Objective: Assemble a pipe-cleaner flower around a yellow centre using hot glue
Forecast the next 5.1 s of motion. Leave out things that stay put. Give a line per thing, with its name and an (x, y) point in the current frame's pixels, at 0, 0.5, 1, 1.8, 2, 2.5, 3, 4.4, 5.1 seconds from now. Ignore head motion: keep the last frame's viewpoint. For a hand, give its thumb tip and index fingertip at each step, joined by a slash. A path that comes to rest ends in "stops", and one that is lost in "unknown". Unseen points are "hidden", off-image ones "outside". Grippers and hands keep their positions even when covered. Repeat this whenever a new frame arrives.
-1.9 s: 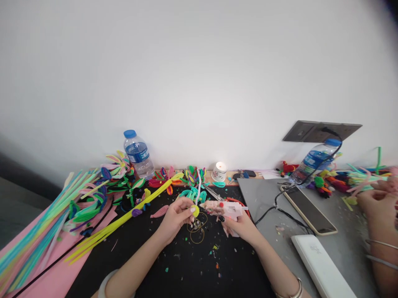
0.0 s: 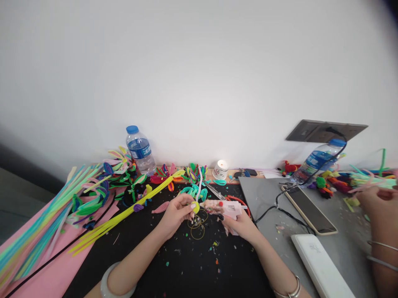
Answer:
right hand: (220, 217)/(216, 213) (220, 218)/(217, 216) (221, 220)/(217, 215) (220, 217)/(218, 215) (221, 217)/(218, 215) (221, 214)/(225, 221) (220, 218)/(217, 215) (222, 215)/(219, 212) (221, 220)/(220, 218)

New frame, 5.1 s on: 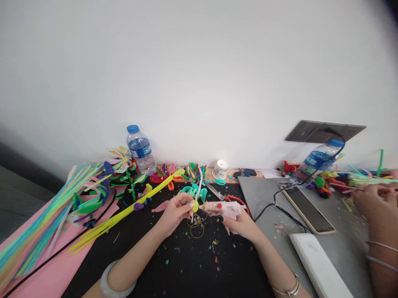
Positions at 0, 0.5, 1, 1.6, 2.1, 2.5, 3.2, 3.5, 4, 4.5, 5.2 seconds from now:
pink hot glue gun: (225, 209) (226, 207) (230, 204) (239, 190) (242, 198) stops
yellow flower centre with pale pink pipe cleaner: (195, 206) (196, 209) (194, 204) (195, 207) (200, 219) (201, 222) (197, 210) (197, 209) (198, 210) (201, 209) (203, 212)
left hand: (196, 203)/(193, 203) (198, 206)/(195, 206) (194, 200)/(192, 200) (196, 204)/(195, 204) (203, 218)/(200, 216) (203, 222)/(201, 219) (197, 209)/(196, 205) (198, 208)/(195, 203) (199, 208)/(195, 203) (202, 211)/(199, 203) (203, 215)/(200, 202)
right hand: (221, 219)/(220, 217) (221, 217)/(218, 214) (226, 211)/(221, 207) (242, 199)/(245, 191) (228, 206)/(221, 192) (217, 214)/(212, 210) (210, 218)/(204, 216) (207, 219)/(200, 217) (204, 221)/(198, 220) (205, 216)/(201, 224) (207, 217)/(204, 224)

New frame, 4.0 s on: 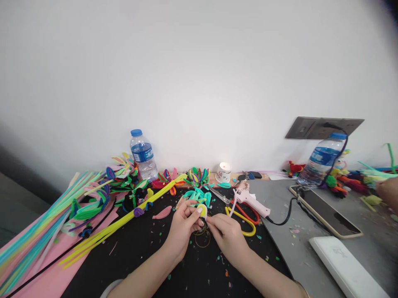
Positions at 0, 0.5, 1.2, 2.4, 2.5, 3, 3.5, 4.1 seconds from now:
yellow flower centre with pale pink pipe cleaner: (203, 210) (206, 210) (208, 212) (210, 211) stops
left hand: (203, 208)/(199, 204) (207, 211)/(203, 204) (208, 215)/(204, 203) (199, 206)/(203, 202) (200, 206)/(202, 202) (198, 204)/(197, 200) (195, 204)/(197, 199) (194, 203)/(194, 201)
right hand: (210, 222)/(203, 223) (210, 218)/(207, 226) (212, 217)/(210, 226) (214, 216)/(210, 222) (214, 216)/(210, 222) (215, 217)/(213, 224) stops

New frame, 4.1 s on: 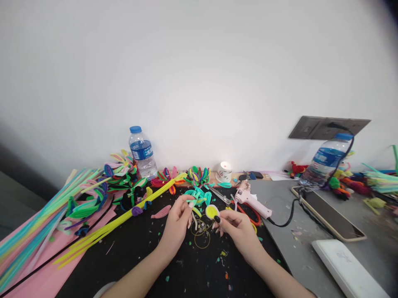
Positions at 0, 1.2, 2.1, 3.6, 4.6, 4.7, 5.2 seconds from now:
yellow flower centre with pale pink pipe cleaner: (212, 212) (213, 211) (214, 212) (209, 224) (193, 203) (201, 211) (216, 243)
left hand: (194, 203)/(194, 201) (198, 205)/(196, 200) (203, 212)/(202, 204) (209, 226)/(212, 217) (194, 202)/(192, 199) (203, 210)/(201, 208) (219, 243)/(217, 240)
right hand: (216, 218)/(214, 226) (218, 217)/(216, 224) (220, 219)/(217, 226) (214, 229)/(212, 237) (222, 220)/(221, 221) (217, 223)/(215, 216) (222, 212)/(224, 219)

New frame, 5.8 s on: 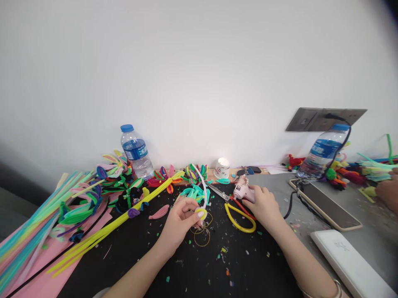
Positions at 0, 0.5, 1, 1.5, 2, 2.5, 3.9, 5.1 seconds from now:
pink hot glue gun: (243, 190) (246, 183) (232, 201) (231, 202) (231, 202) (232, 203) (230, 206) (232, 202)
yellow flower centre with pale pink pipe cleaner: (201, 213) (199, 211) (197, 209) (197, 210) (197, 210) (197, 209) (195, 207) (198, 212)
left hand: (205, 212)/(199, 209) (201, 208)/(194, 208) (199, 207)/(192, 207) (200, 207)/(192, 207) (200, 207)/(193, 208) (199, 207)/(192, 207) (197, 205)/(191, 205) (199, 210)/(193, 210)
right hand: (246, 199)/(251, 190) (241, 193)/(240, 185) (229, 208)/(228, 213) (230, 209)/(228, 217) (229, 209)/(228, 215) (230, 210)/(227, 214) (228, 215)/(231, 220) (230, 209)/(226, 213)

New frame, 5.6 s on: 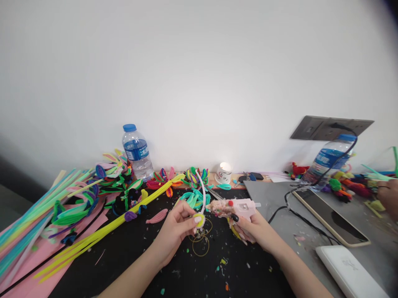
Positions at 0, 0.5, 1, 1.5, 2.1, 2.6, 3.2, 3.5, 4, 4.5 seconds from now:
right hand: (234, 215)/(236, 227) (233, 217)/(235, 226) (234, 216)/(234, 226) (235, 211)/(240, 224) (234, 216)/(238, 229) (232, 220)/(233, 227) (234, 215)/(238, 227) (234, 212)/(234, 222) (234, 219)/(234, 224) (233, 220)/(228, 220)

